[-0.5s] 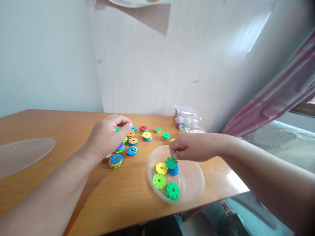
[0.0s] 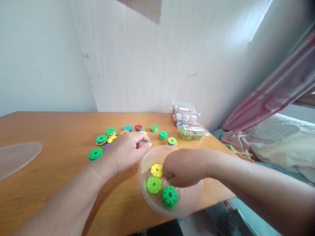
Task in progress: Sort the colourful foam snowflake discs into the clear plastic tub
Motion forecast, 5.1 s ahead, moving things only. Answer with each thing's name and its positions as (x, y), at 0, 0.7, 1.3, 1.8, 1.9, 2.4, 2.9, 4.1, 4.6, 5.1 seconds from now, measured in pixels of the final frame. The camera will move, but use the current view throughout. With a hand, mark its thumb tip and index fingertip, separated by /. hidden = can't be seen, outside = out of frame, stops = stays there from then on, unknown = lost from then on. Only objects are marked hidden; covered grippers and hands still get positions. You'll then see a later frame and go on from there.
lime green snowflake disc: (172, 140) (172, 140) (172, 140) (172, 140) (172, 140) (171, 141) (150, 154) (136, 182) stops
left hand: (149, 145)/(148, 147) (147, 153)/(150, 151) (139, 150)/(140, 151) (137, 150)/(140, 150) (137, 149)/(139, 150) (137, 149)/(139, 150) (136, 150)/(141, 148) stops
right hand: (176, 182)/(180, 187) (174, 155)/(179, 162) (175, 137)/(172, 134) (174, 145)/(173, 135) (174, 146)/(173, 136) (173, 145)/(174, 140) (159, 160)/(151, 152) (168, 133)/(166, 130) (161, 138)/(162, 132) (162, 134)/(163, 129)

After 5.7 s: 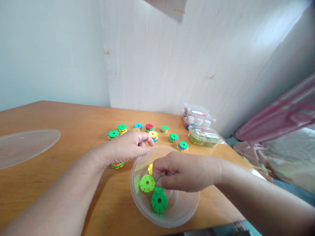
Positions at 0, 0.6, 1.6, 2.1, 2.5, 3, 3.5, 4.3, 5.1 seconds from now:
green snowflake disc: (160, 180) (160, 201) (159, 201) (159, 201) hidden hidden hidden hidden hidden
green snowflake disc: (183, 144) (183, 144) (182, 144) (175, 151) (163, 196) (161, 200) (161, 200) (161, 200) hidden
green snowflake disc: hidden hidden hidden hidden (183, 145) (183, 145) (181, 145) (170, 174) (161, 201)
right hand: (164, 186)/(162, 187) (162, 191)/(160, 198) (183, 147)/(185, 146) (178, 151)/(178, 149) (170, 186)/(164, 192) (186, 135)/(181, 134) (183, 147)/(186, 146) (177, 165)/(173, 169) (170, 172)/(162, 177)

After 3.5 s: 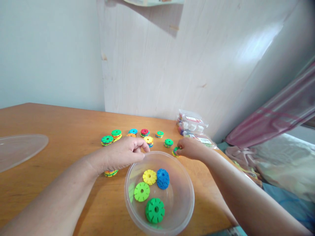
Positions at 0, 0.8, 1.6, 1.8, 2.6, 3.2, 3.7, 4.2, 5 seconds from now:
green snowflake disc: (176, 151) (165, 180) (156, 211) (156, 211) (156, 211) (156, 211) (156, 211) hidden hidden
green snowflake disc: (168, 142) (168, 142) (168, 142) (168, 142) (169, 142) (152, 178) (153, 178) (155, 198) (155, 212)
right hand: (178, 152)/(181, 152) (172, 171)/(169, 175) (165, 179)/(157, 185) (172, 140)/(168, 139) (168, 146)/(171, 142) (169, 153)/(169, 155) (160, 184)/(161, 181) (162, 194)/(170, 200) (168, 147)/(163, 149)

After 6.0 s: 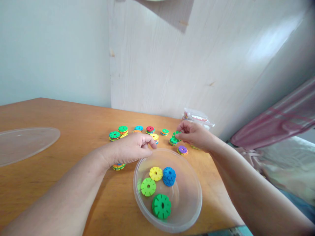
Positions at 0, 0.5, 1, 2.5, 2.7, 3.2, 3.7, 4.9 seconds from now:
green snowflake disc: (177, 136) (162, 204) (163, 205) (163, 205) (163, 205) (163, 205) (163, 205) hidden
green snowflake disc: (174, 141) (174, 141) (174, 141) (177, 136) (177, 135) (174, 139) (177, 160) (160, 205)
right hand: (176, 137)/(179, 134) (168, 196)/(166, 198) (177, 140)/(173, 140) (177, 140)/(176, 135) (178, 141)/(176, 135) (176, 143)/(175, 140) (180, 157)/(181, 155) (170, 204)/(164, 201)

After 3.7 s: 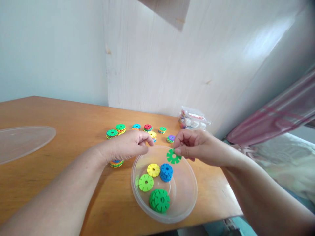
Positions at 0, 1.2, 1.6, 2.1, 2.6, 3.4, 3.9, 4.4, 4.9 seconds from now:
green snowflake disc: (174, 156) (157, 200) (158, 197) (158, 197) (158, 197) (158, 197) (158, 197) hidden hidden
green snowflake disc: (162, 129) (162, 129) (162, 129) (162, 129) (161, 129) (163, 127) (167, 136) (160, 198) (160, 200)
left hand: (147, 150)/(152, 147) (147, 151)/(152, 149) (150, 149)/(152, 149) (129, 114)/(125, 122) (118, 109)/(119, 115) (119, 111)/(119, 116) (121, 112)/(121, 116) (120, 111)/(120, 115) (109, 108)/(111, 111)
right hand: (176, 153)/(177, 152) (166, 198)/(161, 196) (174, 156)/(171, 156) (168, 130)/(167, 126) (161, 133)/(162, 126) (162, 131)/(163, 127) (169, 135)/(168, 139) (165, 193)/(165, 195) (152, 158)/(152, 160)

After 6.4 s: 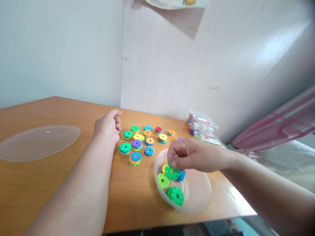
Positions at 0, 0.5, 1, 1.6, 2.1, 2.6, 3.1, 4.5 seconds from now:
green snowflake disc: (172, 172) (177, 196) (177, 196) (177, 196) hidden hidden hidden hidden
green snowflake disc: (125, 147) (125, 147) (125, 147) (132, 142) (178, 185) (179, 196) stops
left hand: (119, 112)/(119, 113) (121, 111)/(121, 114) (113, 111)/(114, 113) (114, 111)/(115, 113) (121, 112)/(121, 114) (119, 112)/(119, 115) (113, 111)/(114, 114) (116, 113)/(117, 116)
right hand: (176, 168)/(173, 167) (180, 177)/(177, 177) (129, 151)/(126, 142) (133, 148)/(134, 143) (182, 180)/(183, 180) (173, 159)/(172, 161) (135, 133)/(134, 124) (133, 133)/(131, 126)

